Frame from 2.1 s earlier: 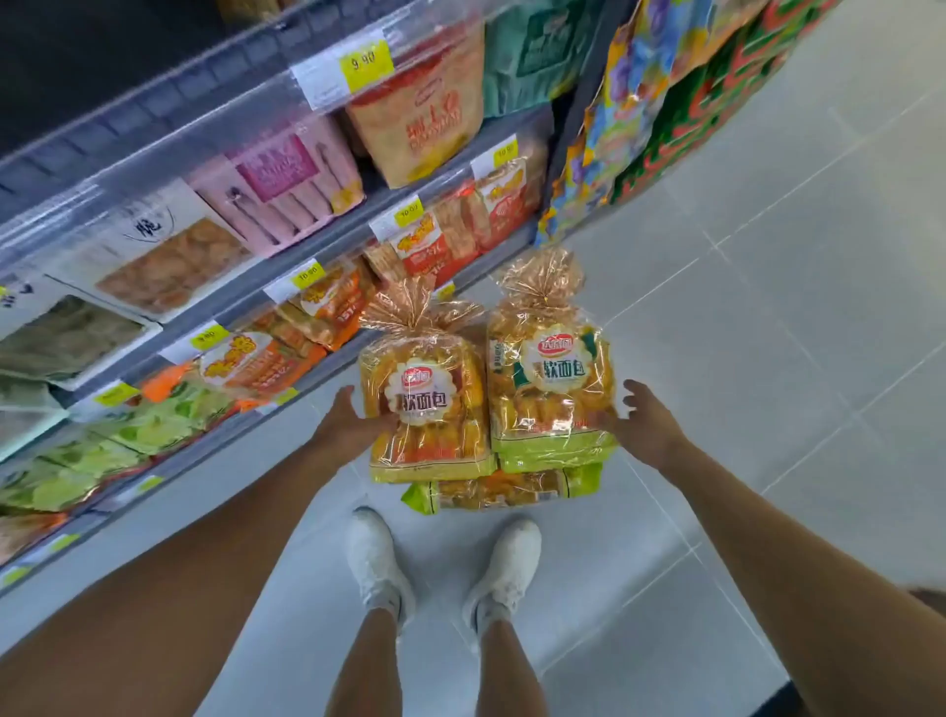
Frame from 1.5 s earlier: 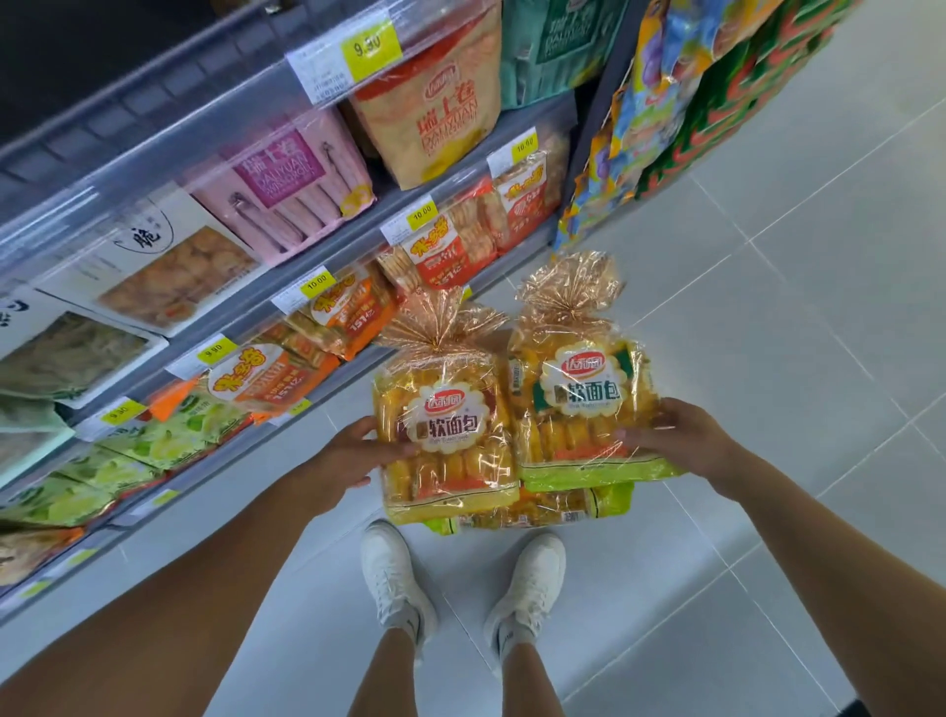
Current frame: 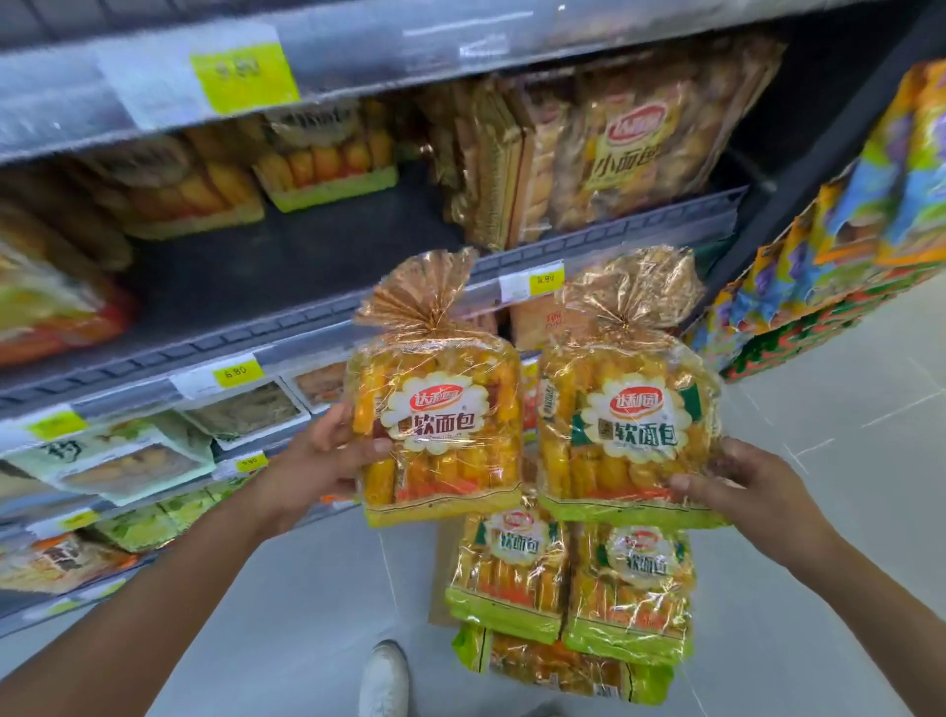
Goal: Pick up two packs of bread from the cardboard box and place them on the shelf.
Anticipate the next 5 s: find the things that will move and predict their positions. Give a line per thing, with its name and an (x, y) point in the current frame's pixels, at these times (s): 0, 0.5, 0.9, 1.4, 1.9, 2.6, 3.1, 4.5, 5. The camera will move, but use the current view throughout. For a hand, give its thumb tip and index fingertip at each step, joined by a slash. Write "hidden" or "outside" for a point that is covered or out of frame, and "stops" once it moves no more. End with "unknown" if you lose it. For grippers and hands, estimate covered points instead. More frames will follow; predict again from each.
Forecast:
bread bag with yellow trim and maroon label: (438, 420) (290, 419) (251, 415) (247, 393) (249, 383) (251, 363) (274, 300) (280, 210) (265, 206)
gold-tied bread bag with green trim: (628, 424) (456, 327) (364, 205) (340, 179) (336, 178) (342, 167) (349, 176) stops
left hand: (392, 445)/(394, 407) (168, 459)/(170, 411) (107, 461)/(109, 415) (81, 437)/(91, 400) (75, 425)/(84, 391) (54, 407)/(63, 363) (83, 350)/(102, 330) (156, 305)/(181, 275) (138, 268)/(118, 181)
right hand: (673, 482)/(680, 468) (502, 381)/(504, 368) (399, 239)/(423, 227) (365, 204)/(374, 195) (335, 208)/(370, 209) (314, 247)/(329, 215) (268, 281)/(257, 291) (255, 269)/(258, 268) (219, 266)/(203, 208)

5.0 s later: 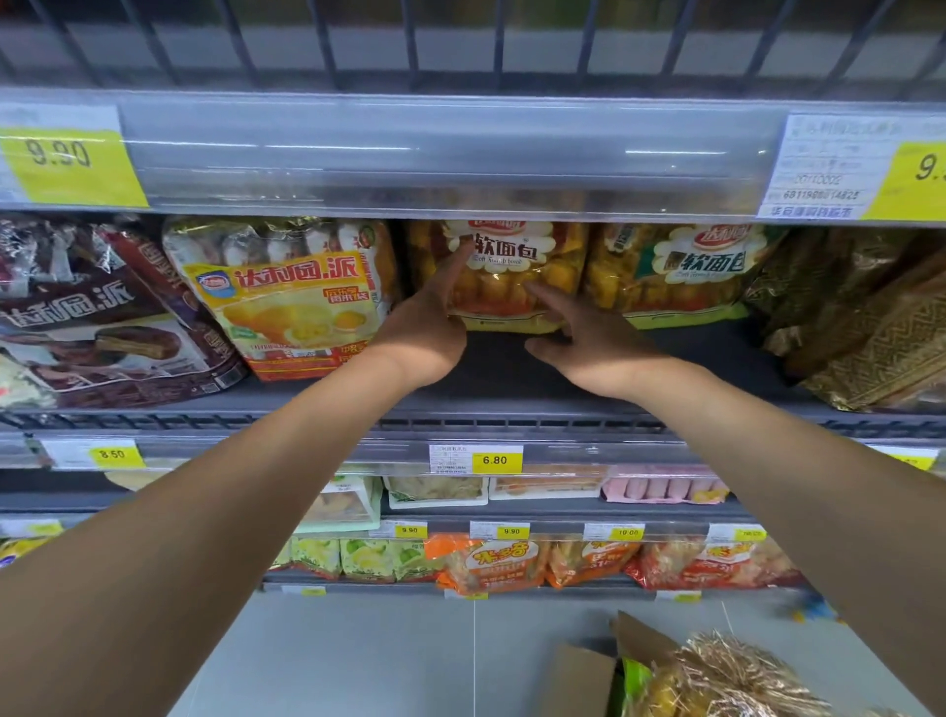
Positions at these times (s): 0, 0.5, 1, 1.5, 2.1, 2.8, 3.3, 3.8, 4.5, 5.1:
gold-tied bread bag with green trim: (709, 692) (709, 692) (709, 692) (709, 692) outside outside outside outside (694, 640) (619, 712)
left hand: (447, 320)/(469, 231) (514, 362)/(498, 283) (713, 586)/(716, 487) outside/(657, 661) outside outside outside outside (666, 659)/(648, 606) outside/(560, 641)
right hand: (524, 339)/(525, 274) (555, 349)/(559, 284) (809, 552)/(809, 480) outside outside outside outside outside outside outside

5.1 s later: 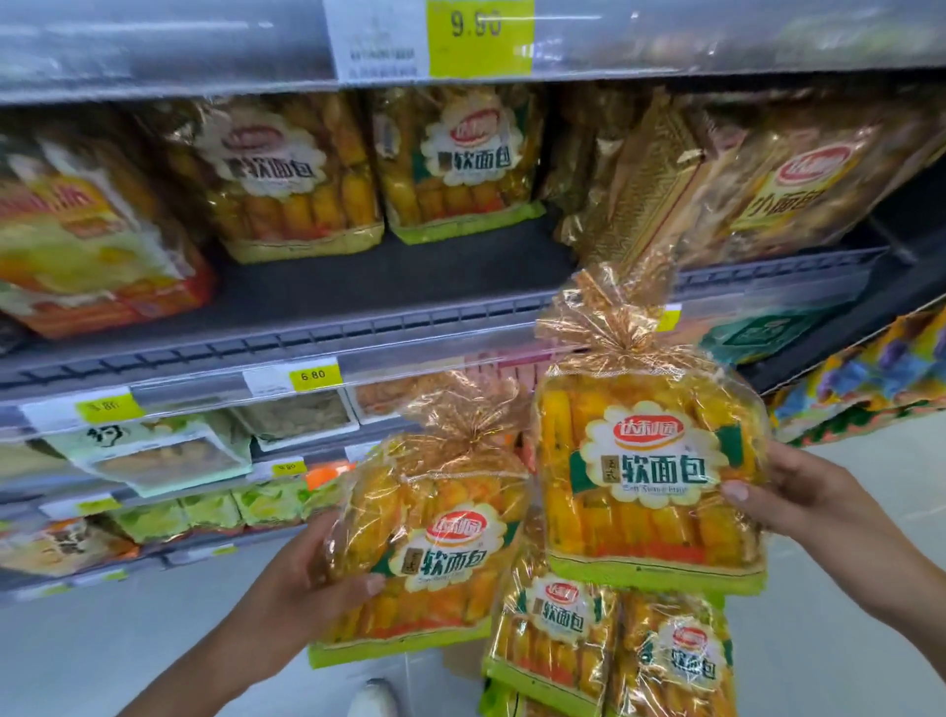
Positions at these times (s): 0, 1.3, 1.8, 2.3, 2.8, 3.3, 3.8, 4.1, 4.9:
gold-tied bread bag with green trim: (426, 550) (208, 440) (201, 426) (237, 388) (253, 275) (278, 199) (297, 210) (293, 211) (285, 218)
gold-tied bread bag with green trim: (650, 463) (482, 182) (491, 195) stops
left hand: (393, 585)/(380, 511) (155, 488)/(165, 441) (124, 486)/(157, 430) (176, 430)/(176, 389) (178, 310)/(198, 279) (195, 194)/(198, 202) (225, 207)/(217, 208) (233, 228)/(230, 213) (314, 325)/(230, 275)
right hand: (729, 487)/(708, 455) (528, 161)/(537, 122) (533, 174)/(554, 175) (514, 198)/(571, 187) (355, 290)/(364, 275) (350, 216)/(378, 178) (341, 255)/(378, 206) (338, 262)/(369, 212) (417, 334)/(418, 274)

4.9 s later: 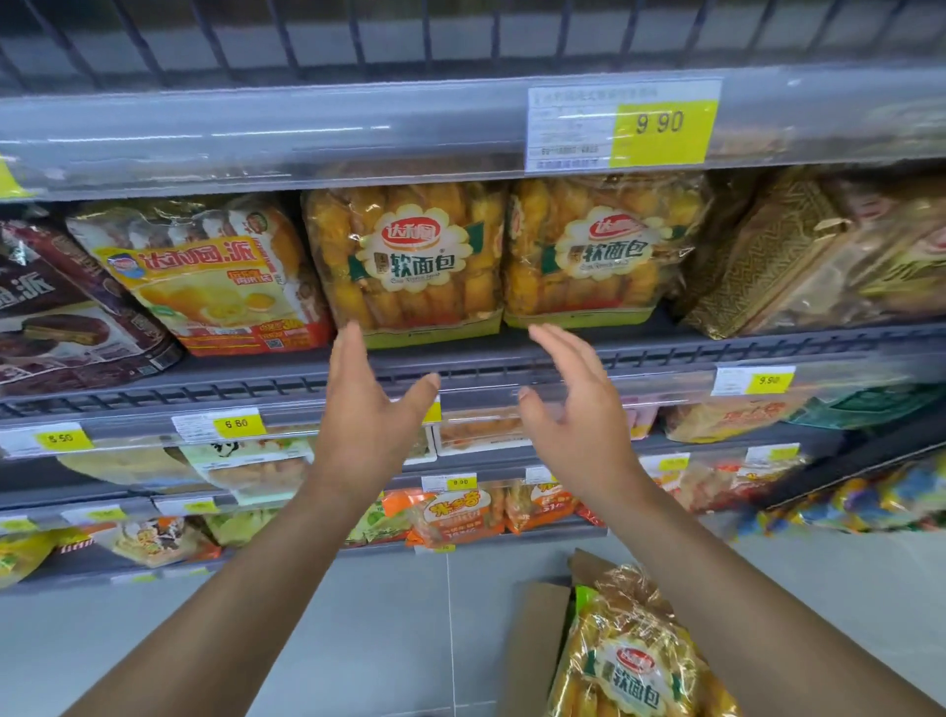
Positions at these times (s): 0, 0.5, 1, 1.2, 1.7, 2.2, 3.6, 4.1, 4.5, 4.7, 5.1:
gold-tied bread bag with green trim: (627, 668) (627, 668) (627, 668) (627, 668) (651, 708) (635, 702) (498, 685) (268, 654) (274, 533) (281, 527) (254, 510)
gold-tied bread bag with green trim: (717, 698) (717, 698) (717, 698) (717, 698) outside outside hidden hidden (865, 512) (761, 441) (709, 285)
left hand: (434, 368)/(362, 317) (615, 590)/(588, 503) (643, 693)/(583, 632) (617, 676)/(568, 629) (651, 695)/(608, 669) (620, 693)/(600, 673) (438, 697)/(398, 561) (103, 709)/(76, 513) (159, 540)/(138, 436) (188, 542)/(181, 449) (180, 529)/(167, 475)
right hand: (528, 383)/(533, 325) (743, 635)/(747, 581) outside outside outside outside outside outside (826, 452)/(811, 388) (771, 427)/(773, 359) (749, 282)/(757, 251)

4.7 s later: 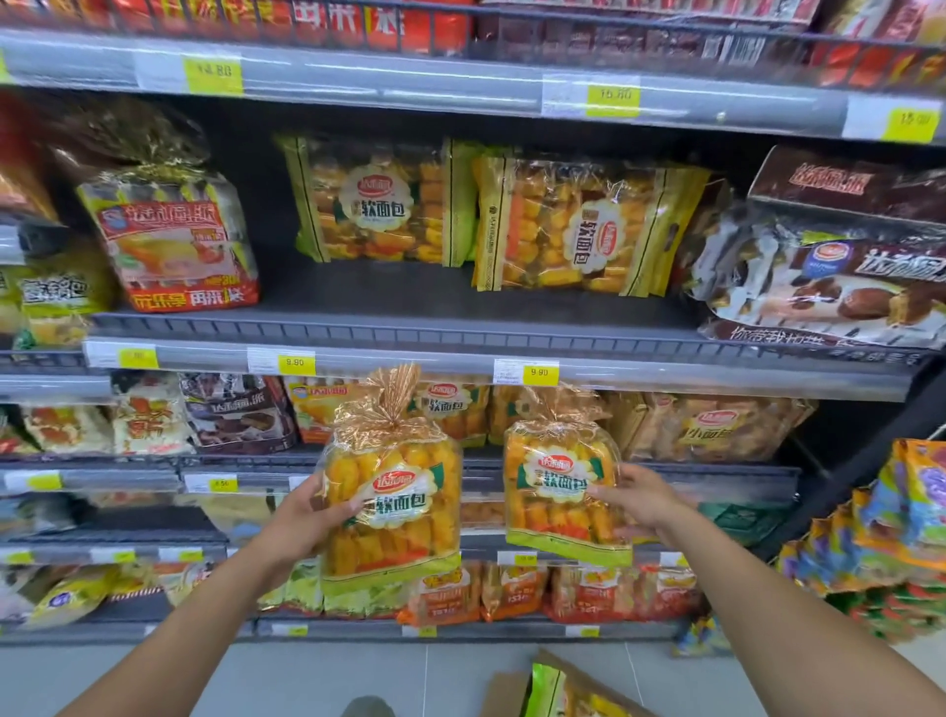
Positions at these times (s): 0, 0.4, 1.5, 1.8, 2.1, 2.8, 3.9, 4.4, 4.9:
gold-tied bread bag with green trim: (390, 506) (380, 499) (402, 503) (416, 514) (422, 490) (430, 412) (434, 425) stops
gold-tied bread bag with green trim: (562, 485) (560, 432) (549, 426) stops
left hand: (366, 500)/(354, 473) (357, 499)/(349, 482) (380, 489)/(371, 474) (395, 493)/(358, 474) (398, 476)/(388, 469) (386, 434)/(386, 417) (401, 412)/(389, 425) (392, 413)/(394, 417) (401, 416)/(398, 425)
right hand: (584, 490)/(602, 467) (584, 431)/(599, 417) (577, 450)/(609, 451) (511, 487)/(505, 494) (478, 481)/(478, 481) (470, 446)/(485, 414) (475, 412)/(477, 424) (472, 407)/(471, 418) (470, 410)/(471, 426)

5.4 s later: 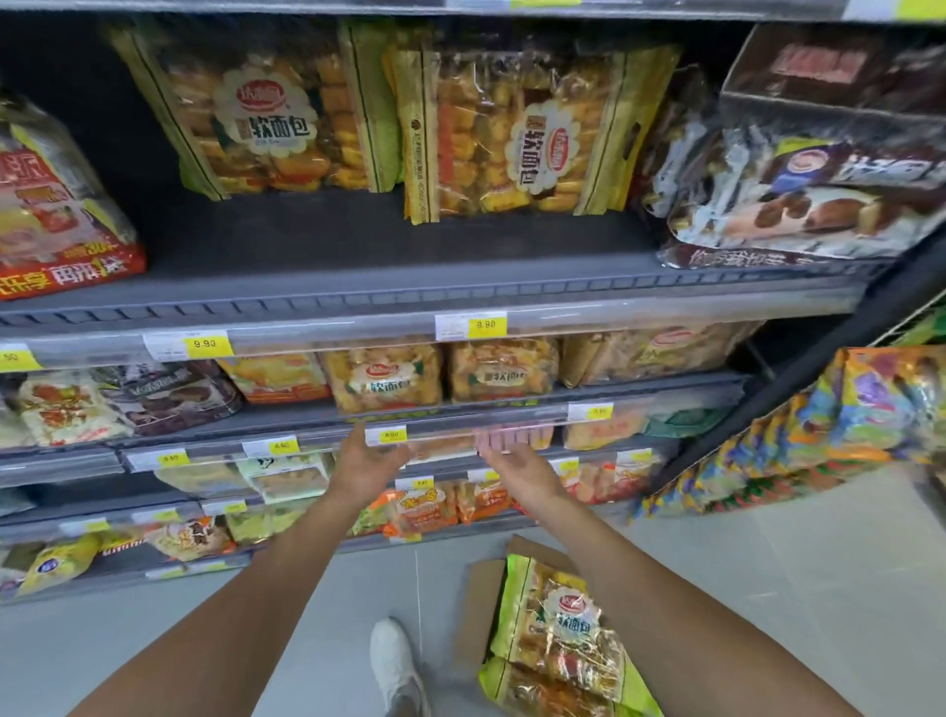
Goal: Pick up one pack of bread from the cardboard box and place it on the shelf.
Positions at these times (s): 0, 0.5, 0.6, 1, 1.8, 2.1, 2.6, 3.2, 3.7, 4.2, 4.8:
wide flat bread pack with green ends: (562, 612) (562, 612) (562, 612) (562, 612) (576, 621) (584, 615) (624, 558) (702, 468) (597, 406) (313, 362) (219, 247)
left hand: (425, 437)/(363, 421) (536, 564)/(497, 527) (543, 581)/(511, 545) (536, 626)/(511, 594) (529, 611)/(528, 604) (539, 607)/(534, 595) (564, 539)/(556, 525) (589, 454)/(583, 422) (445, 394)/(436, 338) (119, 375)/(132, 330) (12, 248)/(16, 205)
right hand: (477, 438)/(499, 445) (652, 583)/(671, 590) (668, 611)/(688, 617) (653, 668)/(675, 673) (628, 641)/(632, 654) (634, 637)/(635, 642) (683, 590)/(687, 589) (810, 512)/(808, 494) (740, 440)/(742, 429) (453, 371)/(469, 357) (332, 241)/(346, 243)

